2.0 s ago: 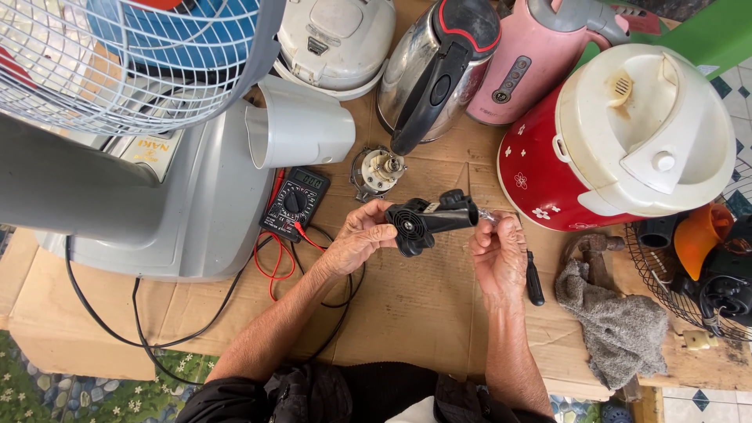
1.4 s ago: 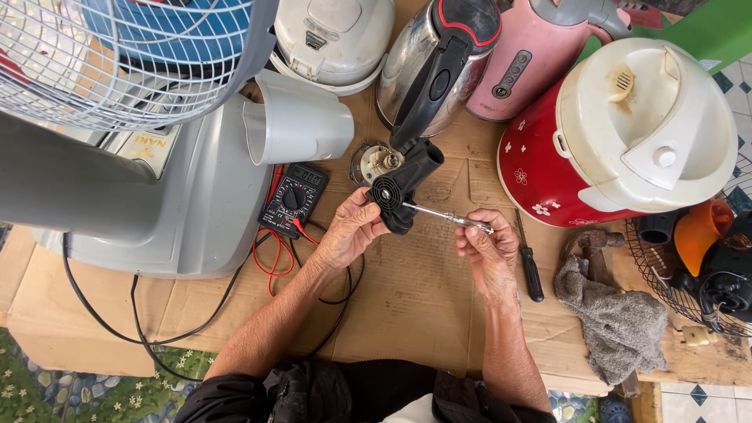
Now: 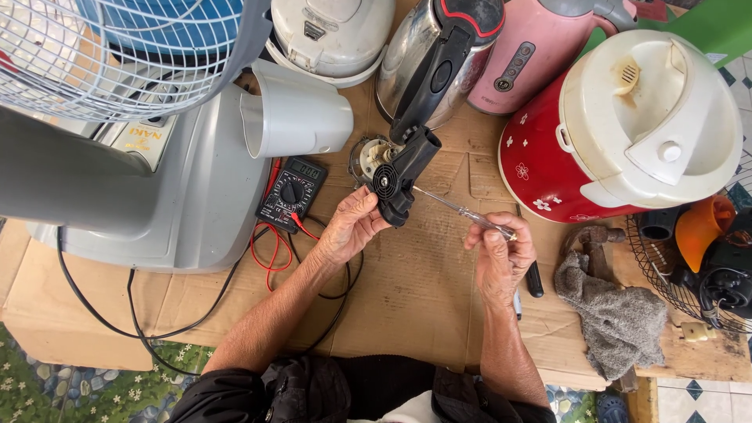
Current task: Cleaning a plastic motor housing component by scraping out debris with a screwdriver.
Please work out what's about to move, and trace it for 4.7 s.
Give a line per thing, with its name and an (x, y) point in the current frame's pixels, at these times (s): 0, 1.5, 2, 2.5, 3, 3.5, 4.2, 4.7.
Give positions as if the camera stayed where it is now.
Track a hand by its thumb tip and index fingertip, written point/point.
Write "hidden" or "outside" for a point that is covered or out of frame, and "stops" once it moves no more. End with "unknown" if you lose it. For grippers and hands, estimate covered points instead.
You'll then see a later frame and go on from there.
black plastic motor housing: (401, 176) (406, 181) (418, 188) (416, 184) stops
clear-handled tester screwdriver: (466, 213) (505, 219) (491, 351) (596, 320) (654, 158) (626, 145) (632, 142) (622, 141)
left hand: (376, 196)/(385, 189) (380, 200)/(380, 192) (389, 207)/(384, 193) stops
right hand: (488, 230)/(489, 220) (533, 224)/(541, 217) (587, 366)/(611, 376) (649, 331)/(699, 382) (706, 165)/(704, 163) (669, 142)/(666, 141) (675, 152)/(671, 148) (655, 142)/(657, 139)

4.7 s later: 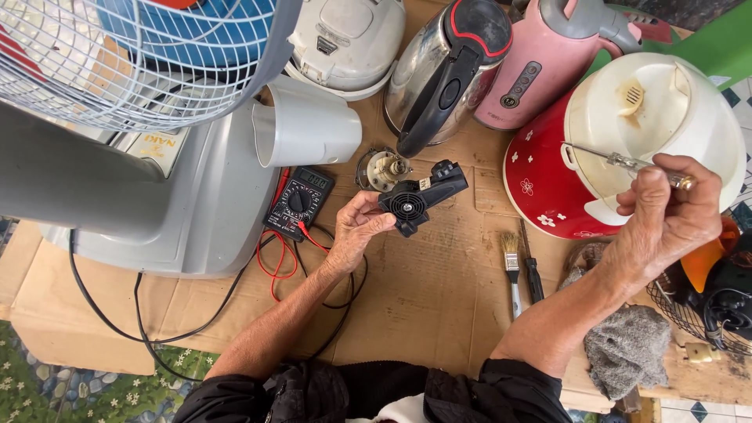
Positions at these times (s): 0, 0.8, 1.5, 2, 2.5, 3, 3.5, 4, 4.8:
clear-handled tester screwdriver: (626, 163) (618, 166) (599, 197) (611, 196) (704, 189) (668, 182) (707, 237) (569, 192) (577, 209)
right hand: (659, 166)/(661, 162) (651, 169)/(649, 167) (634, 185)/(635, 184) (652, 181)/(648, 182) (721, 186)/(683, 208) (701, 206)/(708, 188) (743, 300)/(696, 288) (593, 179)/(594, 179) (607, 208)/(609, 202)

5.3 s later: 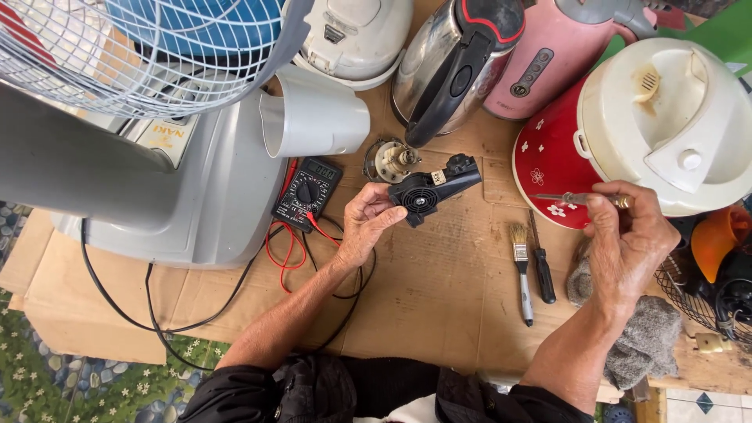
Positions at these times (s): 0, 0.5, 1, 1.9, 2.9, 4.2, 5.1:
black plastic motor housing: (432, 190) (433, 190) (427, 178) (428, 188) (426, 188) (427, 190) (452, 178)
clear-handled tester screwdriver: (578, 199) (611, 192) (531, 266) (647, 203) (637, 180) (623, 181) (526, 287)
left hand: (404, 210)/(396, 197) (404, 212)/(396, 198) (395, 202)/(385, 185) (398, 209)/(385, 194) (396, 210)/(386, 191) (398, 209)/(391, 192) (407, 202)/(403, 177)
right hand: (596, 191)/(601, 184) (663, 213)/(662, 198) (504, 305)/(519, 292) (715, 221)/(702, 207) (668, 181)/(670, 176) (657, 177)/(660, 174) (526, 330)/(539, 306)

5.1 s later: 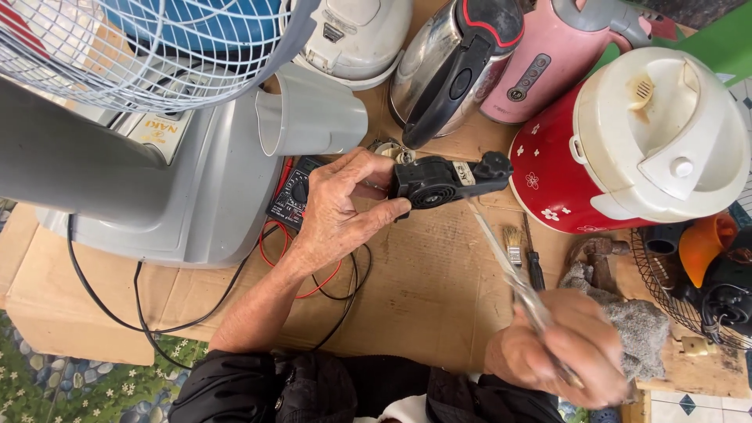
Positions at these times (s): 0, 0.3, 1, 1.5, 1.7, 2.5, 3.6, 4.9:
black plastic motor housing: (450, 180) (448, 190) (443, 181) (443, 181) (444, 179) (443, 174) (438, 166) (442, 162)
clear-handled tester screwdriver: (523, 290) (489, 245) (547, 214) (489, 229) (477, 242) (486, 246) (522, 230) (502, 243)
left hand: (405, 204)/(401, 178) (408, 208)/(406, 183) (403, 200)/(397, 174) (405, 200)/(398, 174) (403, 199)/(395, 175) (403, 197)/(395, 174) (399, 191)/(388, 163) (402, 193)/(387, 164)
right hand: (522, 333)/(536, 309) (489, 290)/(503, 264) (556, 246)/(572, 236) (503, 280)/(507, 262) (499, 285)/(502, 264) (501, 289)/(510, 266) (521, 276)/(530, 263) (505, 283)/(527, 269)

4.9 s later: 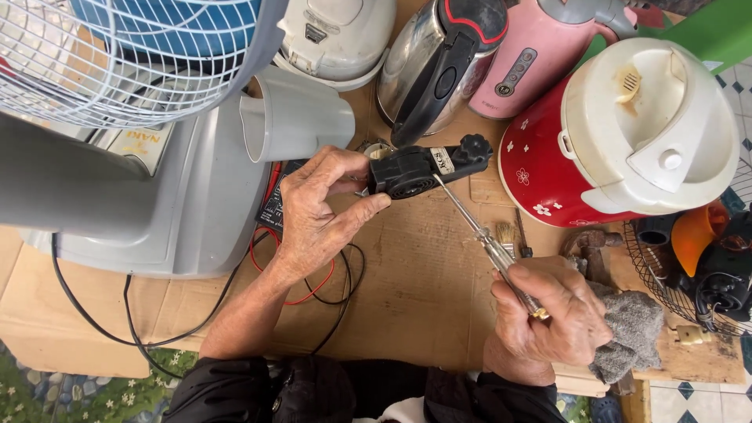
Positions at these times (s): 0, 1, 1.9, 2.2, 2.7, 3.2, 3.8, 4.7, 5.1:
black plastic motor housing: (428, 167) (434, 164) (423, 152) (426, 150) (422, 148) (415, 142) (411, 134) stops
clear-handled tester screwdriver: (490, 246) (484, 227) (476, 216) (476, 217) (473, 217) (460, 215) stops
left hand: (389, 200)/(373, 171) (402, 181)/(387, 170) (393, 180)/(377, 162) (390, 179)/(375, 163) (392, 178)/(376, 163) (388, 174)/(373, 158) (382, 174)/(367, 155) stops
right hand: (495, 286)/(516, 272) (486, 253)/(495, 241) (481, 228)/(492, 215) (481, 234)/(493, 219) (476, 226)/(482, 212) (463, 230)/(467, 215) (458, 233)/(461, 216) (460, 236)/(460, 222) (458, 237)/(463, 222)

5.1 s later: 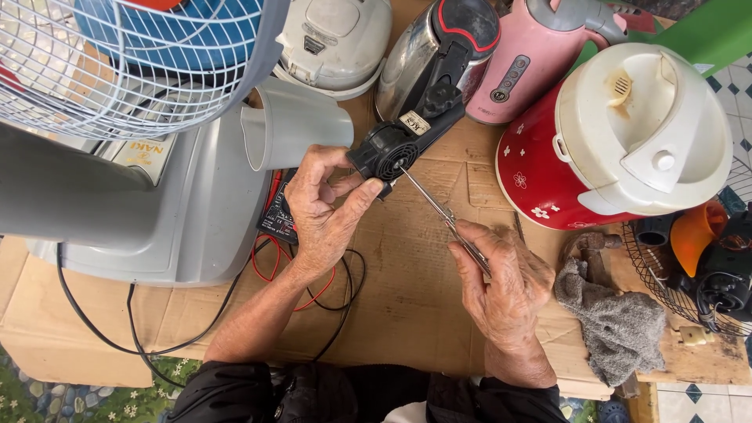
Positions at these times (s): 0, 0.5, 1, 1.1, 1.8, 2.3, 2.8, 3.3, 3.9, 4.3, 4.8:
black plastic motor housing: (404, 137) (408, 142) (409, 140) (406, 141) (414, 150) (414, 152) (414, 147) (418, 158) (419, 158) (420, 154) (426, 162)
clear-handled tester screwdriver: (449, 220) (451, 226) (460, 221) (455, 218) (463, 230) (459, 231) (458, 231) (459, 233) (475, 240) (522, 239) (498, 236)
left hand: (379, 178)/(361, 160) (382, 179)/(364, 159) (380, 180)/(364, 159) (380, 182)/(362, 163) (384, 186)/(368, 167) (386, 186)/(370, 166) (387, 183)/(371, 164) (391, 187)/(376, 171) (387, 188)/(373, 173) (389, 192)/(369, 182) (395, 195)/(375, 181)
right hand: (454, 240)/(458, 225) (455, 246)/(460, 229) (460, 238)/(466, 224) (459, 239)/(469, 224) (465, 245)/(473, 234) (457, 249)/(457, 242) (451, 254)/(451, 245) (452, 250)/(454, 241) (485, 267)/(486, 259) (512, 274)/(521, 264) (513, 291)/(501, 246)

